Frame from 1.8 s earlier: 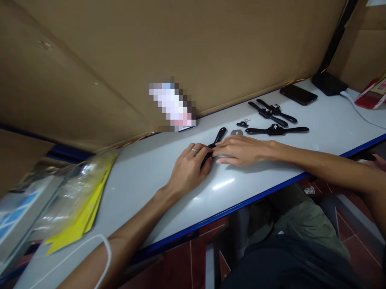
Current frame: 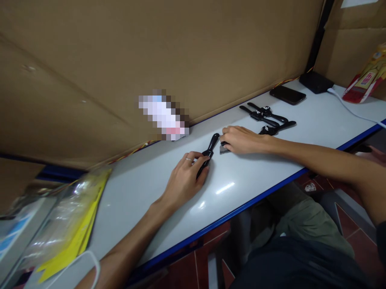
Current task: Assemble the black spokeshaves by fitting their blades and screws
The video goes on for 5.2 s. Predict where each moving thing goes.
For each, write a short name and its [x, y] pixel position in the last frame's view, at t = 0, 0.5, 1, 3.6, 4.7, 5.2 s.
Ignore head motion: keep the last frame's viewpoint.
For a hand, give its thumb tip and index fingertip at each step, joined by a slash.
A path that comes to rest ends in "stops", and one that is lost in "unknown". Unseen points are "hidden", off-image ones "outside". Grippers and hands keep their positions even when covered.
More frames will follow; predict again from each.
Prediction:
assembled black spokeshave: [269, 130] hidden hidden hidden [247, 120] [247, 120]
gray slotted steel blade: [224, 149] [225, 155] [225, 155] [225, 155] [232, 141] [234, 135]
small black blade cap: [225, 143] [223, 147] [223, 147] [223, 147] [233, 137] [230, 141]
left hand: [206, 166]/[210, 160] [206, 166]/[210, 159] [207, 166]/[210, 159] [207, 166]/[210, 159] [207, 166]/[210, 159] [195, 174]/[210, 166]
right hand: [227, 144]/[226, 146] [234, 136]/[231, 136] unknown

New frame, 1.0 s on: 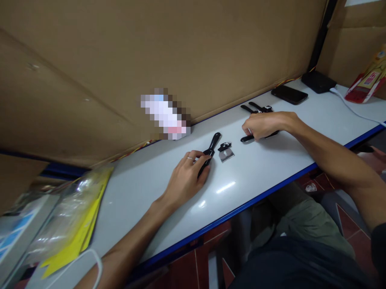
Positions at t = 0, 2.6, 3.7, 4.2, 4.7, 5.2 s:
black spokeshave body: [209, 154] [208, 154] [209, 154] [210, 158] [221, 162] [233, 160]
gray slotted steel blade: [226, 154] [226, 154] [232, 141] [235, 134] [234, 135] [225, 151]
small black blade cap: [224, 147] [224, 147] [234, 137] [231, 140] [228, 143] [224, 147]
left hand: [207, 165]/[211, 158] [208, 165]/[211, 158] [207, 165]/[211, 158] [196, 173]/[210, 165] [206, 176]/[222, 171] [227, 196]/[236, 172]

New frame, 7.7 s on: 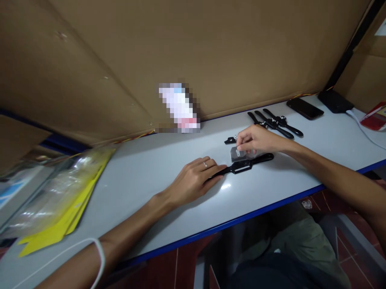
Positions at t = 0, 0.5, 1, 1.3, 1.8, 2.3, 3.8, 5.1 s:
gray slotted steel blade: [239, 154] [240, 164] stops
small black blade cap: [230, 140] [230, 140] [230, 140] [230, 140] [230, 140] [232, 142] [244, 146] [245, 148]
right hand: [238, 150]/[240, 151] [240, 159]/[242, 160] [241, 160]/[243, 162] [241, 159]/[243, 162] [246, 131]/[239, 122] [244, 143]/[232, 143] [251, 146]/[245, 143] [250, 152]/[246, 145]

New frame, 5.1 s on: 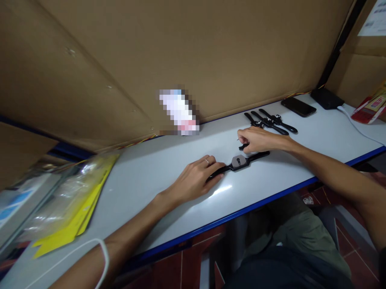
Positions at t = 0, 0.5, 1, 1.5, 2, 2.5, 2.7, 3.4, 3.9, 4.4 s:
small black blade cap: [244, 146] [241, 146] [237, 158] [239, 162] stops
small silver screw: [236, 137] [236, 137] [236, 137] [236, 137] [236, 137] [244, 137] [245, 138] [246, 140] [246, 140] [243, 141]
left hand: [221, 173]/[225, 166] [221, 173]/[225, 166] [221, 173]/[225, 167] [221, 173]/[225, 167] [221, 173]/[225, 167] [221, 173]/[225, 166] [222, 174]/[225, 166] [220, 173]/[232, 160] [221, 173]/[234, 160] [222, 176]/[233, 166]
right hand: [248, 150]/[244, 144] [245, 150]/[242, 142] [240, 163]/[237, 154] [241, 156]/[237, 151] [244, 135]/[237, 131] [250, 138]/[248, 142] [247, 139]/[246, 141] [249, 142]/[246, 146] [251, 141]/[248, 146] [245, 143]/[242, 147]

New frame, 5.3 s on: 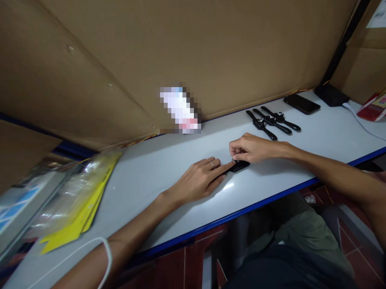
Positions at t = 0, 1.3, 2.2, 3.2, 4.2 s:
silver thumbscrew: hidden [247, 140] [238, 151] [233, 159] [234, 158]
left hand: [225, 175]/[234, 163] [225, 175]/[234, 163] [225, 175]/[234, 164] [224, 172]/[224, 170] [222, 171]/[224, 171]
right hand: [238, 156]/[237, 160] [250, 142]/[246, 142] [240, 152]/[239, 153] [237, 160]/[238, 160] [235, 157]/[239, 158]

